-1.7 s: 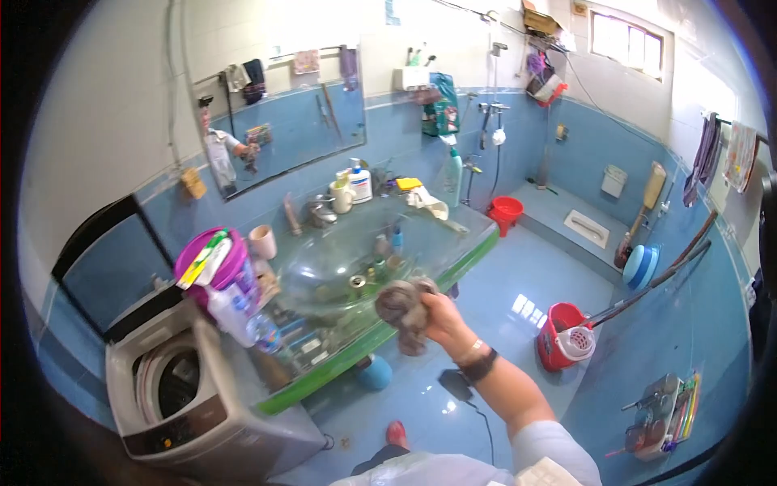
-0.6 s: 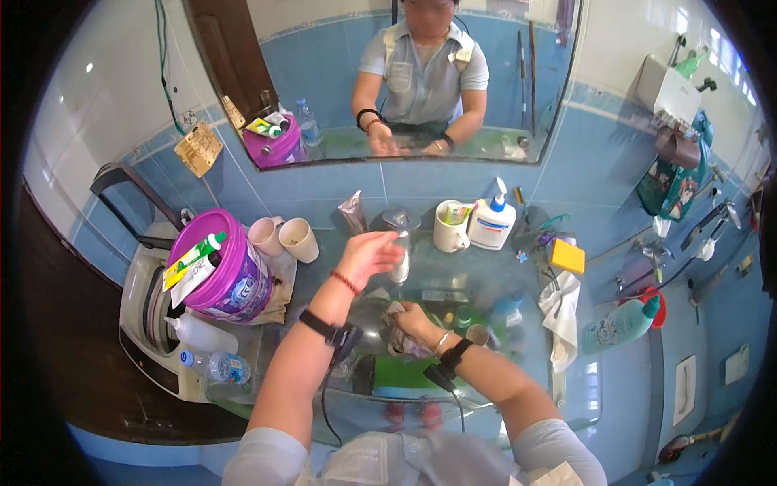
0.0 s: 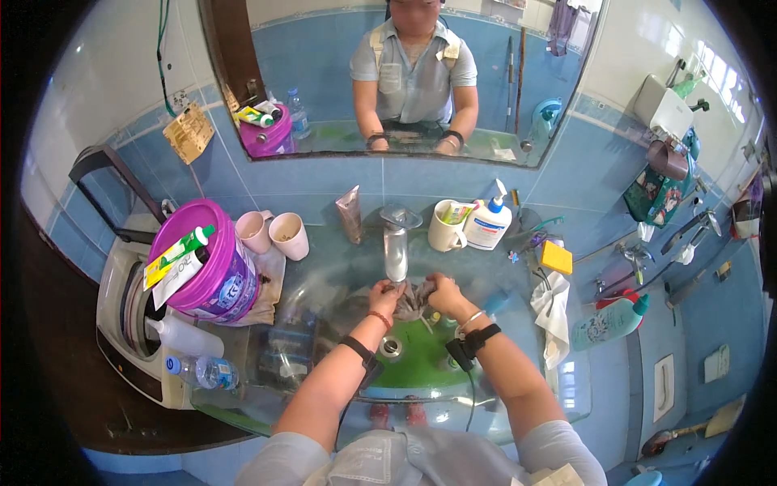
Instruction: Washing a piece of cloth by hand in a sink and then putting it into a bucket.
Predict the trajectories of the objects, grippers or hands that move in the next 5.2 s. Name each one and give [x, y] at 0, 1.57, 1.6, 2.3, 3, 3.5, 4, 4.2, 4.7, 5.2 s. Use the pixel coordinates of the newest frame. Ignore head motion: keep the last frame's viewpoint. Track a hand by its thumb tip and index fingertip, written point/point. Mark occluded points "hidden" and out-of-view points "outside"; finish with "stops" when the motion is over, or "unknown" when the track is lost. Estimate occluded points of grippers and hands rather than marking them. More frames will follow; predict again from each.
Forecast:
thin grey-brown cloth: [413, 300] [379, 297] [378, 296] [389, 306] [381, 297] [391, 290] [386, 296] [375, 298] [421, 301] [377, 314]
left hand: [402, 286]/[398, 283] [381, 281]/[395, 283] [386, 284]/[400, 287] [385, 289]/[403, 294] [391, 287]/[399, 286] [405, 281]/[405, 288] [380, 280]/[384, 286] [368, 278]/[374, 286] [407, 293]/[408, 292] [376, 288]/[372, 276]
right hand: [424, 291]/[418, 281] [389, 289]/[395, 290] [392, 288]/[397, 290] [391, 290]/[401, 288] [399, 286]/[399, 293] [416, 282]/[386, 294] [396, 293]/[395, 302] [382, 300]/[392, 305] [427, 294]/[432, 289] [379, 292]/[382, 288]

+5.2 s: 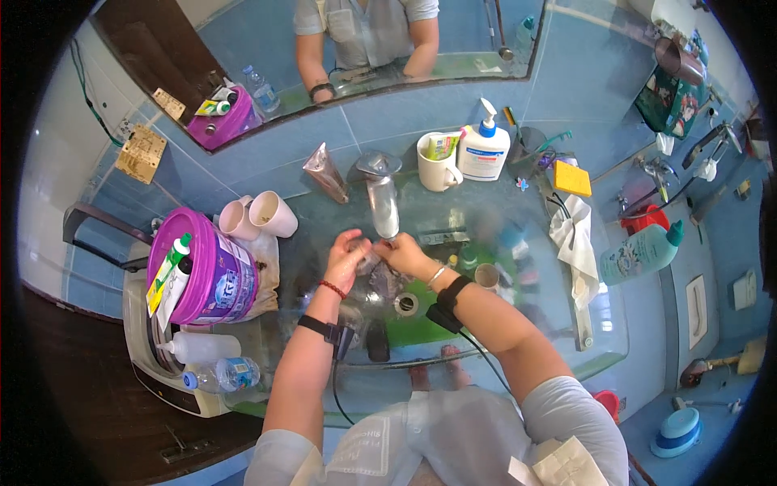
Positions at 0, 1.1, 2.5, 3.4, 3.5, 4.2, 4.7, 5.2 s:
thin grey-brown cloth: [380, 275] [405, 284] [376, 250] [401, 279] [406, 269] [407, 269] [423, 284] [403, 281]
left hand: [373, 248]/[367, 235] [400, 258]/[390, 242] [367, 249]/[379, 254] [398, 259]/[400, 254] [398, 271]/[395, 260] [395, 265]/[395, 254] [414, 230]/[427, 238] [390, 238]/[401, 240]
right hand: [378, 251]/[381, 245] [394, 231]/[392, 229] [368, 262]/[366, 257] [415, 203]/[424, 220] [424, 193]/[433, 214] [420, 239]/[417, 235] [419, 234]/[422, 247] [390, 243]/[395, 257]

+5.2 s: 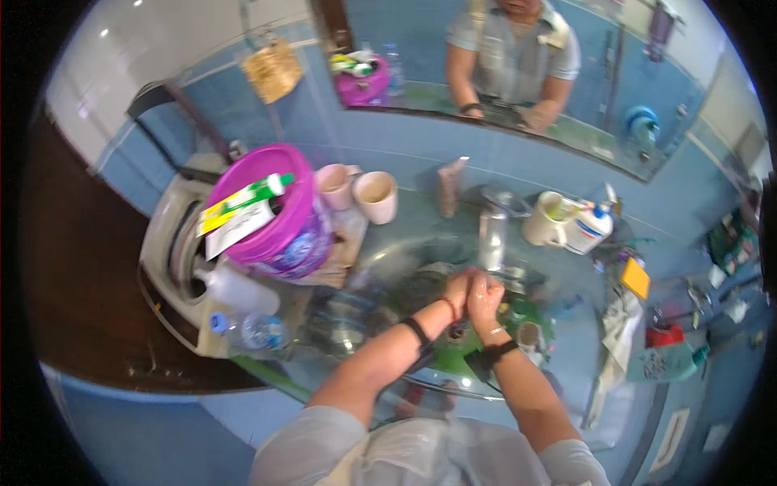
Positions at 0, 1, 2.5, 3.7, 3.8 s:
thin grey-brown cloth: [466, 311] [498, 294] [452, 276] [476, 302] [479, 302]
left hand: [469, 266]/[477, 272] [474, 293]/[473, 287] [455, 272]/[460, 285] [472, 282]/[469, 283] [472, 283]/[469, 283]
right hand: [474, 273]/[470, 286] [553, 256]/[552, 271] [464, 271]/[464, 281] [528, 247]/[513, 260] [533, 249]/[516, 261]

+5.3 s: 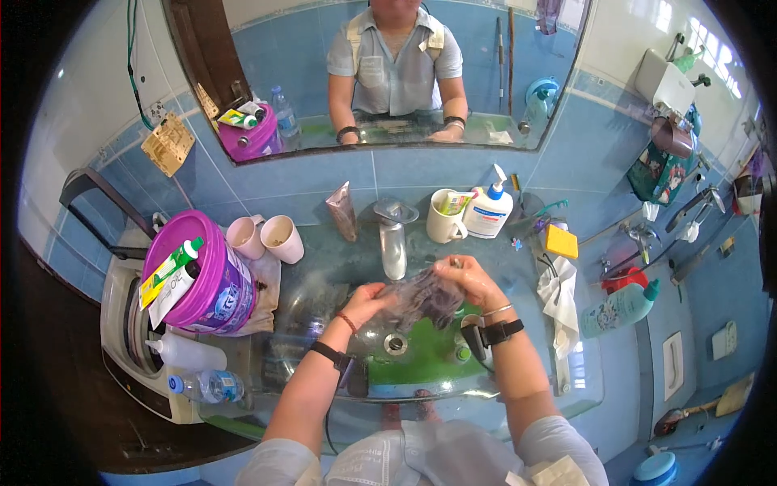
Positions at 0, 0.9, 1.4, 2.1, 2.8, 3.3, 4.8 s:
thin grey-brown cloth: [424, 298] [401, 305] [447, 284] [438, 295] [429, 292] [408, 298] [400, 305]
left hand: [395, 298]/[395, 297] [370, 287]/[371, 285] [420, 297]/[413, 287] [410, 301]/[412, 286] [397, 282]/[400, 286] [377, 276]/[380, 273] [390, 286]/[398, 284]
right hand: [442, 256]/[440, 271] [421, 272]/[420, 277] [478, 238]/[472, 242] [481, 241]/[478, 247] [467, 247]/[461, 252] [434, 264]/[427, 271] [409, 278]/[400, 287]

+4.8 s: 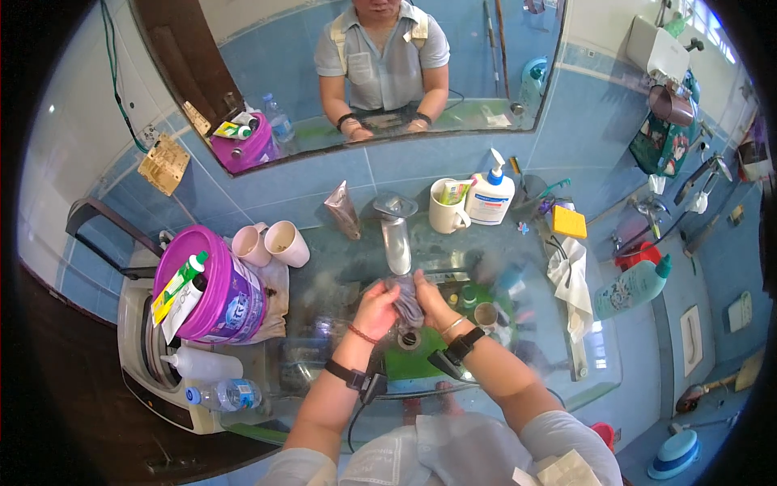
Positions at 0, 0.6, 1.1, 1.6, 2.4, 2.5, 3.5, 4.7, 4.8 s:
thin grey-brown cloth: [407, 301] [397, 290] [404, 298] [411, 306] [390, 292] [388, 293] [398, 331] [368, 288] [370, 289]
left hand: [394, 283]/[402, 280] [403, 286]/[416, 287] [393, 281]/[404, 286] [395, 283]/[412, 282] [404, 286]/[402, 284] [403, 288]/[400, 286] [421, 315]/[422, 325] [375, 292]/[372, 271] [381, 292]/[378, 274]
right hand: [414, 273]/[406, 283] [399, 281]/[405, 285] [394, 293]/[399, 292] [409, 277]/[412, 282] [415, 277]/[408, 283] [413, 280]/[400, 287] [380, 357]/[375, 350] [380, 283]/[383, 279] [385, 280]/[388, 278]

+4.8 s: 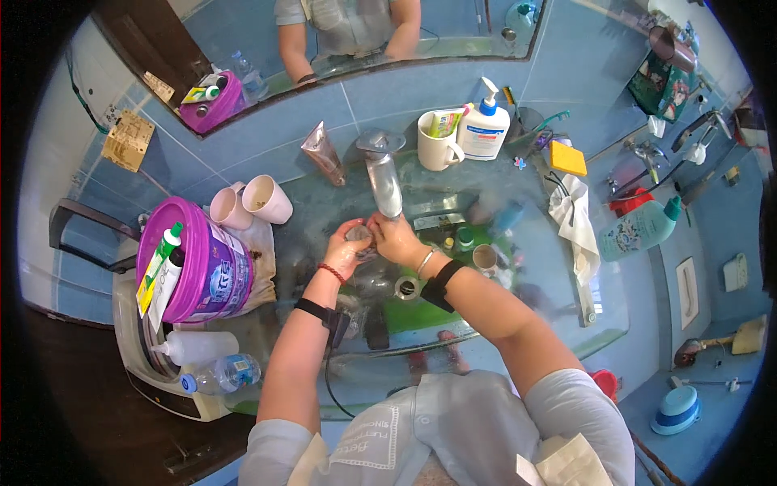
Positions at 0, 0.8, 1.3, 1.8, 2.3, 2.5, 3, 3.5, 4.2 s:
thin grey-brown cloth: [361, 237] [385, 249] [416, 234] [381, 267] [427, 243] [422, 242] [395, 243] [416, 238] [436, 232]
left hand: [373, 239]/[368, 220] [375, 233]/[378, 220] [390, 221]/[391, 208] [378, 221]/[380, 224] [415, 233]/[412, 231] [400, 226]/[408, 231] [384, 242]/[385, 228] [398, 228]/[402, 225] [405, 228]/[404, 233]
right hand: [377, 226]/[379, 224] [402, 226]/[397, 236] [426, 213]/[435, 202] [391, 233]/[390, 233] [441, 194]/[438, 200] [425, 207]/[427, 209] [406, 212]/[406, 200] [414, 204]/[414, 201] [460, 181]/[457, 186]

